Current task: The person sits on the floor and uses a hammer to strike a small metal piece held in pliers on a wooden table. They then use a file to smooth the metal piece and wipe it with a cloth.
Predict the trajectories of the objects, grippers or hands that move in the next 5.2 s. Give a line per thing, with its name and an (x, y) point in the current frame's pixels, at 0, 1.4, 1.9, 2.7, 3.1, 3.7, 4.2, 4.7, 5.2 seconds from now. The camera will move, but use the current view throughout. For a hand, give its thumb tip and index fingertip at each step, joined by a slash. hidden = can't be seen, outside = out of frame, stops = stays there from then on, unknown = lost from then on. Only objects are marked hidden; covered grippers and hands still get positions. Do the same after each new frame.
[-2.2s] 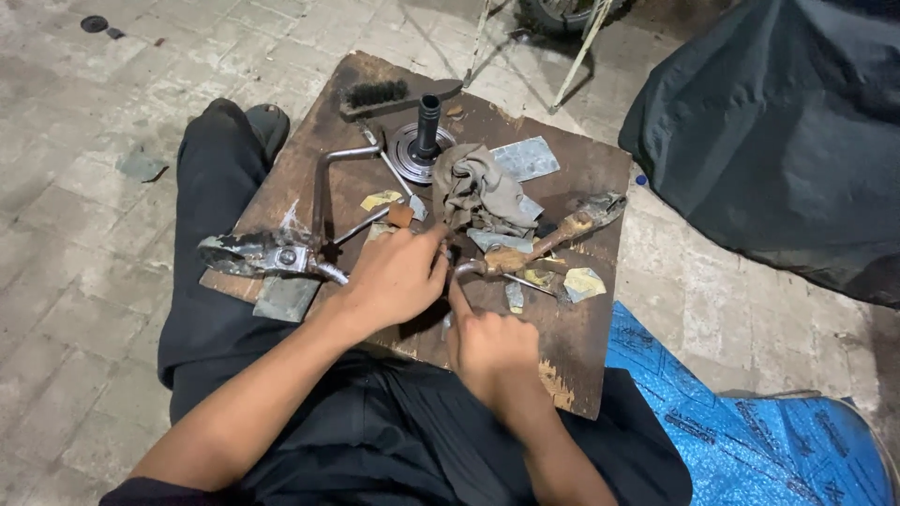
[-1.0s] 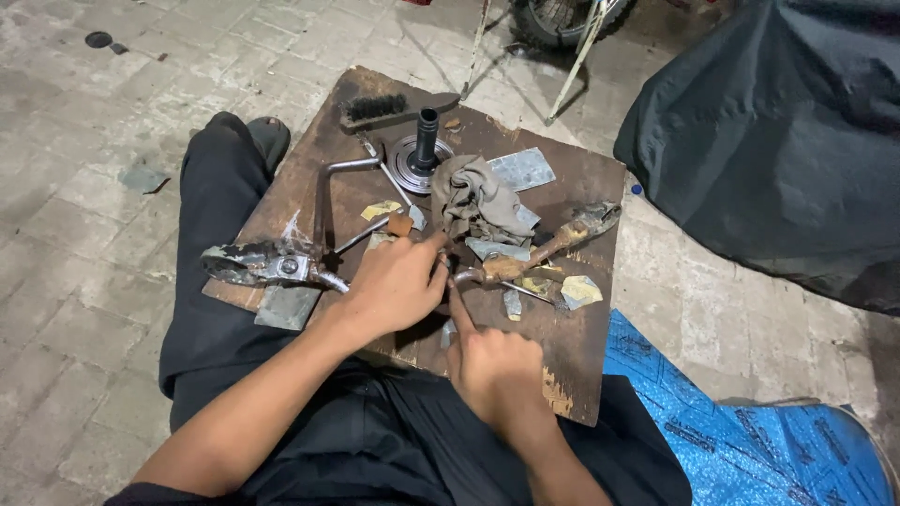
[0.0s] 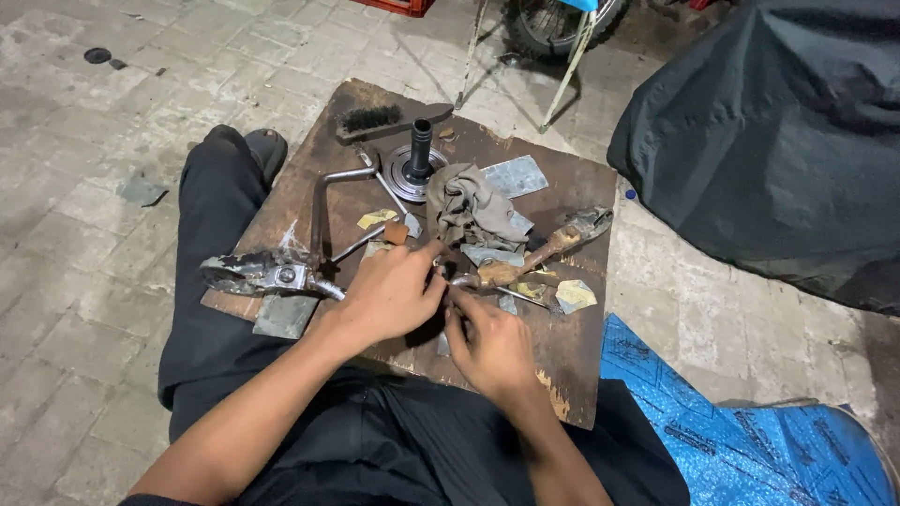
left hand: (436, 272)/(436, 251) (437, 280)/(444, 284) (438, 288)/(444, 287) (447, 277)/(450, 279) (448, 282)/(444, 285) (457, 289)/(439, 297) (453, 295)/(441, 286) (460, 282)/(469, 252) (467, 272)/(472, 273)
right hand: (452, 316)/(447, 299) (453, 304)/(453, 305) (454, 309)/(454, 306) (467, 300)/(467, 297) (486, 290)/(485, 287) (489, 283)/(489, 276) (484, 287)/(484, 281) (488, 295)/(488, 285) (487, 297)/(490, 278)

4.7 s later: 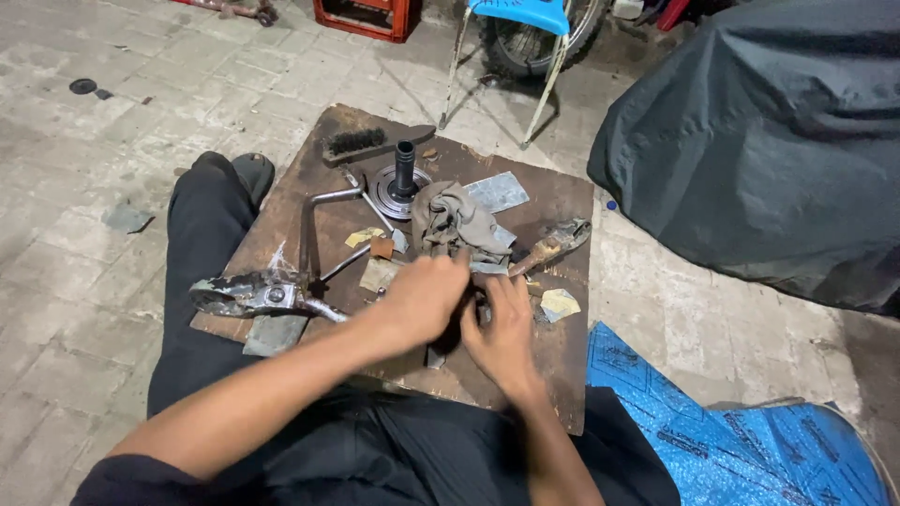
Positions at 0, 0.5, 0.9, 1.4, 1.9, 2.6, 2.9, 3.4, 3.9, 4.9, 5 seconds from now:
left hand: (444, 293)/(452, 263) (451, 283)/(455, 284) (444, 320)/(439, 285) (447, 320)/(438, 282) (458, 281)/(459, 272) (437, 294)/(434, 280) (437, 306)/(424, 282) (444, 315)/(430, 303) (444, 317)/(433, 297) (440, 284)/(442, 295) (442, 267)/(444, 268)

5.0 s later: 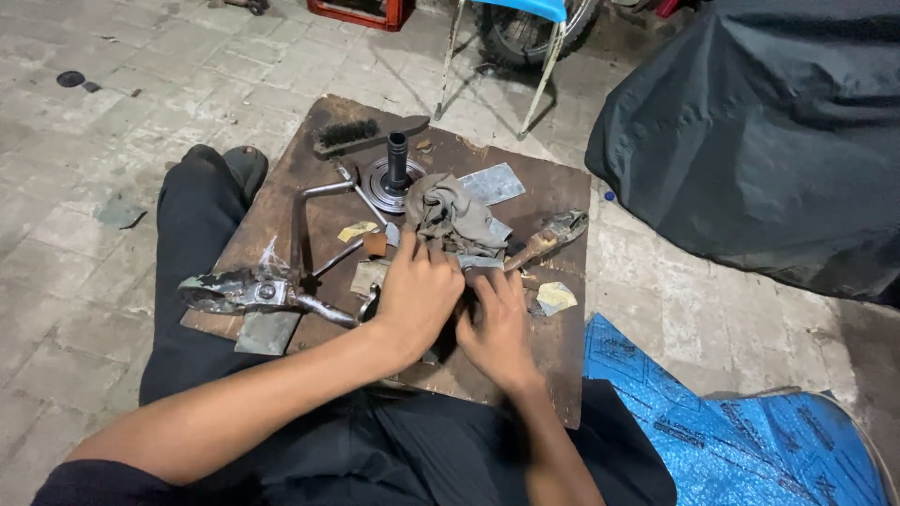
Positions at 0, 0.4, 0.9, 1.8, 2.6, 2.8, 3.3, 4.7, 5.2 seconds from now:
left hand: (436, 263)/(437, 264) (428, 285)/(429, 296) (432, 312)/(425, 282) (433, 291)/(433, 286) (432, 318)/(423, 292) (435, 286)/(428, 278) (438, 313)/(424, 292) (427, 292)/(423, 289) (440, 300)/(423, 293)

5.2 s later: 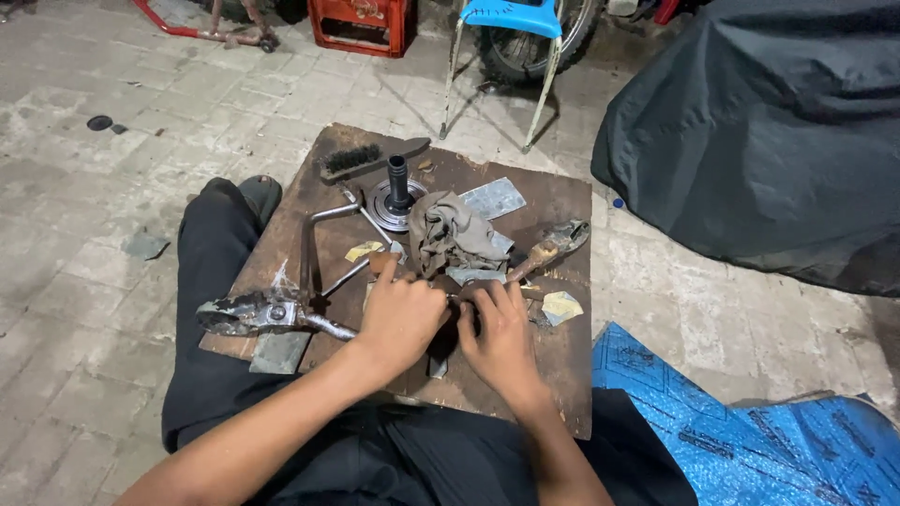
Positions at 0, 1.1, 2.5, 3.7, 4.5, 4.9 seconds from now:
left hand: (443, 312)/(426, 305) (426, 304)/(415, 313) (451, 297)/(446, 297) (454, 310)/(448, 304) (451, 304)/(440, 308) (442, 308)/(431, 313)
right hand: (463, 307)/(464, 308) (461, 307)/(463, 306) (477, 315)/(482, 302) (479, 314)/(470, 289) stops

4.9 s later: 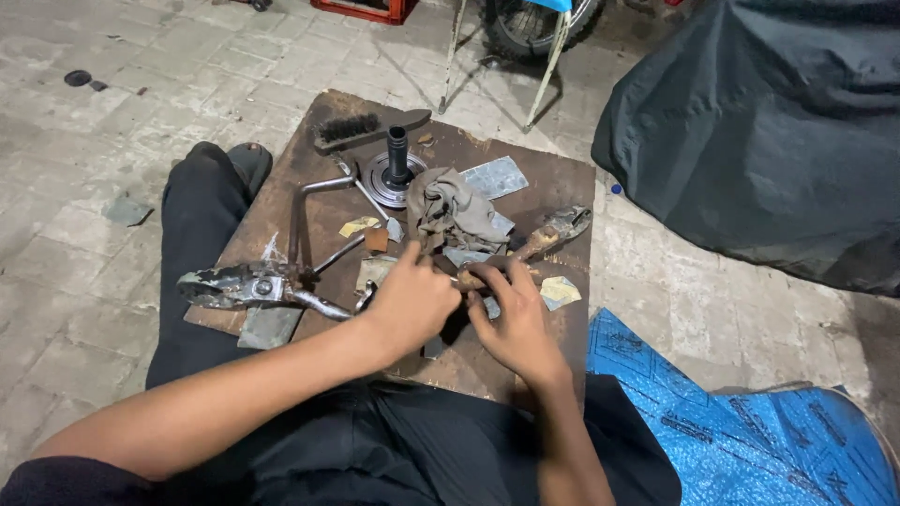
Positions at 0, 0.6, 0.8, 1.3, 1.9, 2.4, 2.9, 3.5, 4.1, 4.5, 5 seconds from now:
left hand: (440, 293)/(427, 297) (428, 292)/(416, 302) (434, 290)/(420, 299) (449, 287)/(438, 291) (439, 288)/(421, 294) (450, 290)/(417, 294) (455, 294)/(428, 297) (452, 294)/(453, 300) (455, 296)/(448, 298) (448, 299)/(438, 291) (464, 293)/(464, 300)
right hand: (475, 299)/(466, 271) (474, 300)/(469, 272) (474, 300)/(469, 273) (480, 294)/(476, 286) (475, 292)/(474, 291) (477, 293)/(475, 290) (478, 293)/(476, 289) (480, 301)/(479, 295) (483, 296)/(478, 291) stops

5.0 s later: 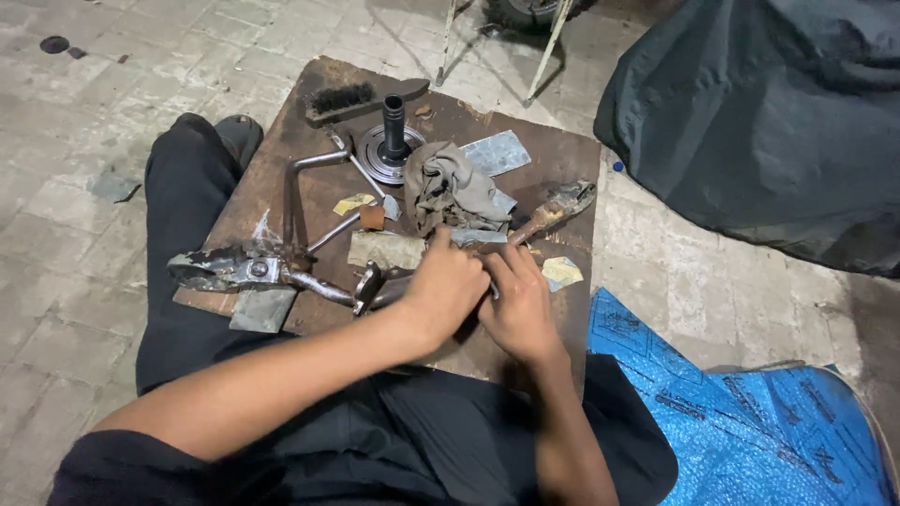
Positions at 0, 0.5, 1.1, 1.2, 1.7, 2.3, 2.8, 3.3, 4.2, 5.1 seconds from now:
left hand: (463, 273)/(462, 281) (446, 282)/(434, 271) (444, 267)/(445, 272) (441, 266)/(441, 272) (437, 262)/(428, 282) (446, 272)/(446, 268) (441, 271)/(437, 274) (457, 272)/(457, 279) (444, 275)/(433, 283) (435, 267)/(421, 278)
right hand: (484, 285)/(477, 269) (477, 274)/(478, 273) (472, 284)/(468, 286) (470, 285)/(465, 288) (466, 286)/(463, 289) (479, 287)/(470, 264) (476, 286)/(464, 260) (483, 294)/(471, 257) (474, 281)/(462, 258) (470, 281)/(461, 259)

